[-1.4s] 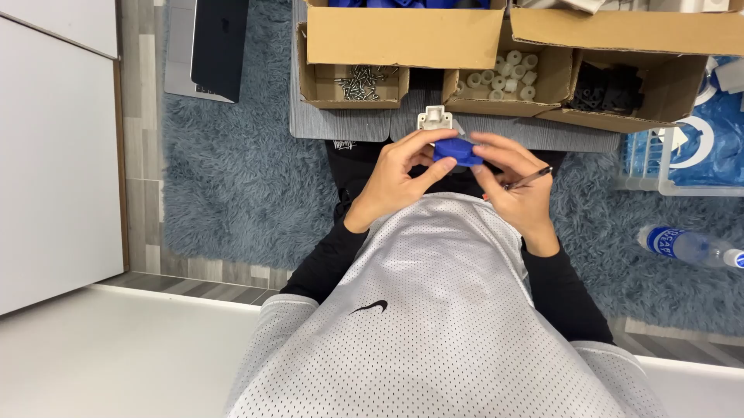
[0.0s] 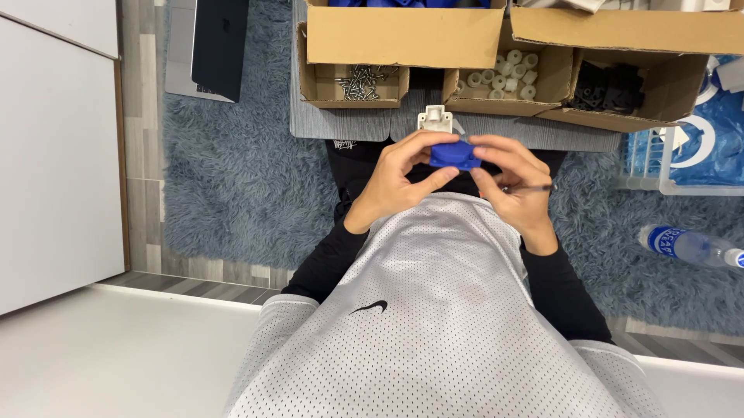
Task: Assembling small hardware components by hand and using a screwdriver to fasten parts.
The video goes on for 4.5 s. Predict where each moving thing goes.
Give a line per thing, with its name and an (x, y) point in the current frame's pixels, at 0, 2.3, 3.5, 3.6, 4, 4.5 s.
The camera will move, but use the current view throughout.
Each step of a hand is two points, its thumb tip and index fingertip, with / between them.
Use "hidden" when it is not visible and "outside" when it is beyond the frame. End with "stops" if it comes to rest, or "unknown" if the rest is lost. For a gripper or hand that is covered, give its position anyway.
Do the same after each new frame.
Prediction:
orange-handled screwdriver: (523, 188) (497, 188) stops
white plastic housing: (435, 120) (435, 120) (462, 154) (465, 158) (480, 163) (481, 162)
right hand: (472, 168)/(475, 146) (462, 182)/(464, 185) (467, 174)/(476, 144) (463, 178)/(483, 140) (461, 184)/(495, 142) (463, 194)/(498, 148)

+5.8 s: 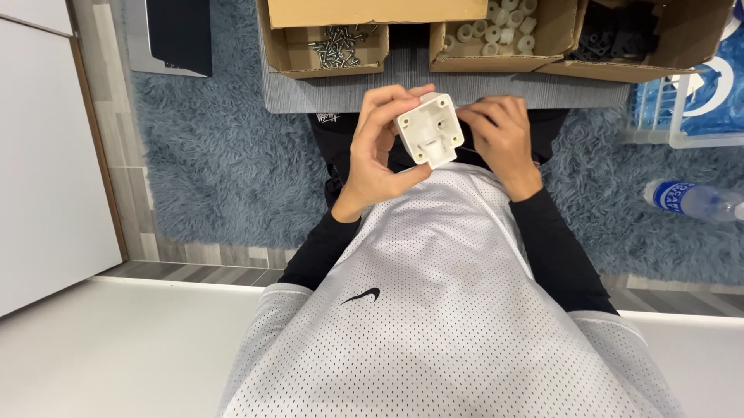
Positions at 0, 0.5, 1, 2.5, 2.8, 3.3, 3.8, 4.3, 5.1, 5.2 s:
white plastic housing: (429, 130) (431, 135) (428, 142) (426, 139) (431, 141) (430, 142) (428, 138) (444, 142) (435, 139) (433, 140)
small flat gray scraper: (462, 109) (495, 129) (465, 146) (459, 126) hidden hidden hidden (490, 120) (498, 131) (493, 132)
left hand: (444, 157)/(421, 99) (448, 170)/(422, 99) (405, 144)/(436, 105) (414, 135)/(439, 110) (420, 137)/(442, 111) (426, 137)/(449, 110) (424, 134)/(446, 107) (431, 139)/(453, 114) (415, 141)/(446, 85) (412, 139)/(447, 89)
right hand: (470, 108)/(458, 110) (489, 128)/(494, 121) (465, 149)/(472, 138) (452, 133)/(453, 133) (460, 129)/(460, 131) (465, 136)/(461, 141) (454, 145)/(453, 149) (488, 121)/(498, 116) (494, 137)/(513, 122) (488, 139)/(505, 121)

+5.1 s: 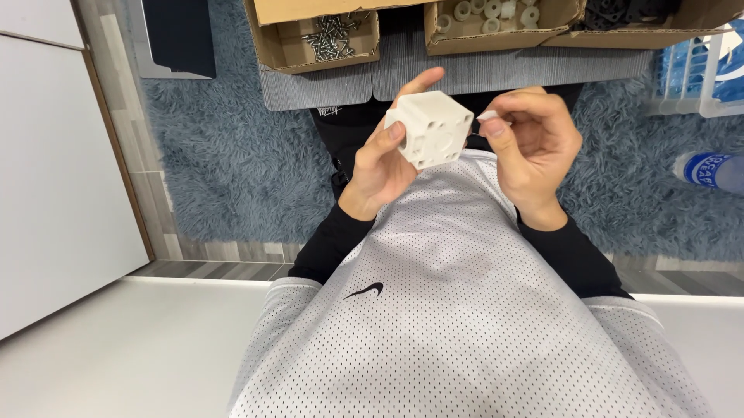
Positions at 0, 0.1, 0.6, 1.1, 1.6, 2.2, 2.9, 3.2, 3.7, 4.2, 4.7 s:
white plastic housing: (430, 129) (429, 130) (425, 119) (427, 129) (426, 139) stops
small flat gray scraper: (487, 116) (482, 117) (477, 123) (468, 135) (442, 131) (443, 127) (445, 123) (447, 124) hidden hidden hidden
left hand: (403, 133)/(435, 72) (400, 131)/(436, 75) (374, 101)/(431, 93) (377, 113)/(438, 77) (408, 127)/(439, 101) (411, 119)/(435, 107) (413, 119)/(440, 112) (415, 122)/(440, 113) (409, 121)/(436, 113) stops
right hand: (486, 123)/(504, 104) (481, 125)/(497, 105) (476, 124)/(483, 112) (469, 131)/(476, 128) (445, 132)/(444, 131) (447, 132)/(447, 134) (447, 128)/(447, 131) (447, 131)/(446, 134) (440, 147)/(437, 149) (447, 126)/(447, 131) (448, 156)/(437, 162)

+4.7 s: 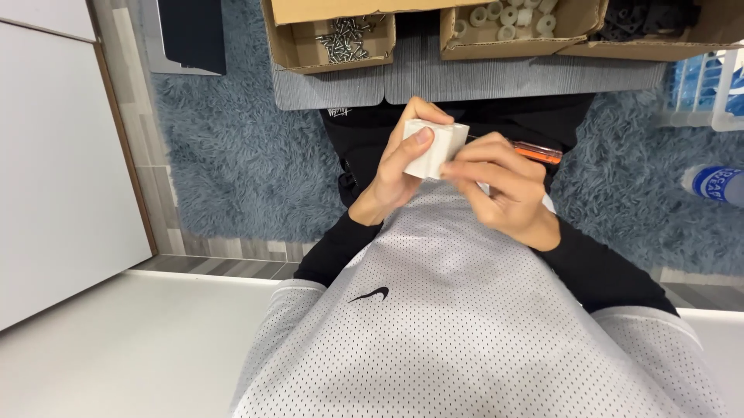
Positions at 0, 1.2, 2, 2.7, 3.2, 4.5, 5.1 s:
white plastic housing: (434, 149) (435, 148) (435, 150) (440, 148) (459, 120) (451, 135) (453, 135)
small flat gray scraper: hidden hidden hidden (500, 132) (506, 143) hidden (481, 162)
left hand: (425, 130)/(446, 121) (429, 125)/(452, 118) (420, 124)/(450, 122) (398, 118)/(450, 116) (434, 155)/(430, 73) (473, 188)/(434, 89) (476, 186)/(435, 87)
right hand: (459, 163)/(448, 168) (459, 156)/(455, 161) (455, 146)/(454, 152) (504, 127)/(505, 125) (506, 147)/(524, 138) (488, 148)/(492, 153) (473, 169)/(482, 170)

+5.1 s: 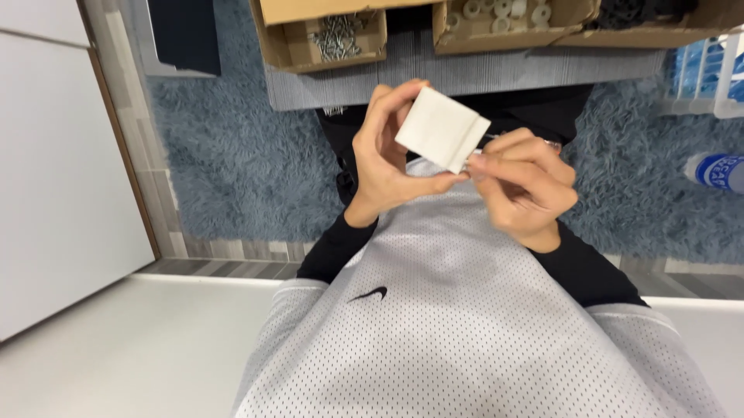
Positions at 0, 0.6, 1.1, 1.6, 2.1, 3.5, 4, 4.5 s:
white plastic housing: (442, 129) (457, 118) (500, 65) outside outside outside outside hidden
small flat gray scraper: (474, 154) (549, 95) (615, 43) (599, 44) (589, 45) hidden hidden (507, 110)
white socket with blue cover: hidden hidden hidden hidden hidden hidden (724, 26) (477, 115)
left hand: (469, 180)/(425, 79) (476, 171)/(437, 73) (504, 125)/(472, 8) unknown
right hand: (467, 162)/(475, 162) (483, 140)/(485, 138) (546, 65)/(551, 58) (508, 84)/(506, 65) (505, 84)/(508, 64) unknown

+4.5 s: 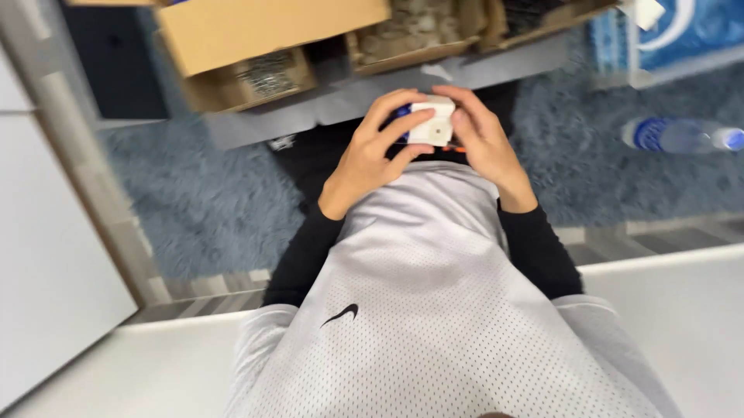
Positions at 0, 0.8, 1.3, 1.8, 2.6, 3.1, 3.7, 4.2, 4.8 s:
orange-handled screwdriver: (451, 149) (451, 149) (451, 149) (451, 149) (451, 149) (451, 149) (451, 149) (440, 173) (478, 164)
white socket with blue cover: (425, 121) (384, 126) (396, 131) (388, 129) (396, 127) (389, 131) (388, 134) (388, 134) (384, 119)
white rubber grommet: (439, 132) (395, 124) (393, 125) (390, 126) (391, 123) (392, 121) (407, 97) (423, 72) hidden
left hand: (430, 147)/(430, 117) (399, 129)/(399, 113) (395, 135)/(407, 128) (416, 133)/(397, 119) (401, 130)/(400, 113) (404, 127)/(399, 122) (392, 88)/(403, 77) (437, 78)/(426, 75) (352, 150)/(386, 145)
right hand: (448, 123)/(432, 97) (397, 143)/(399, 101) (397, 143)/(400, 102) (399, 147)/(397, 105) (397, 148)/(400, 102) (401, 147)/(402, 105) (406, 158)/(421, 102) (469, 177)/(468, 160) (519, 165)/(523, 145)

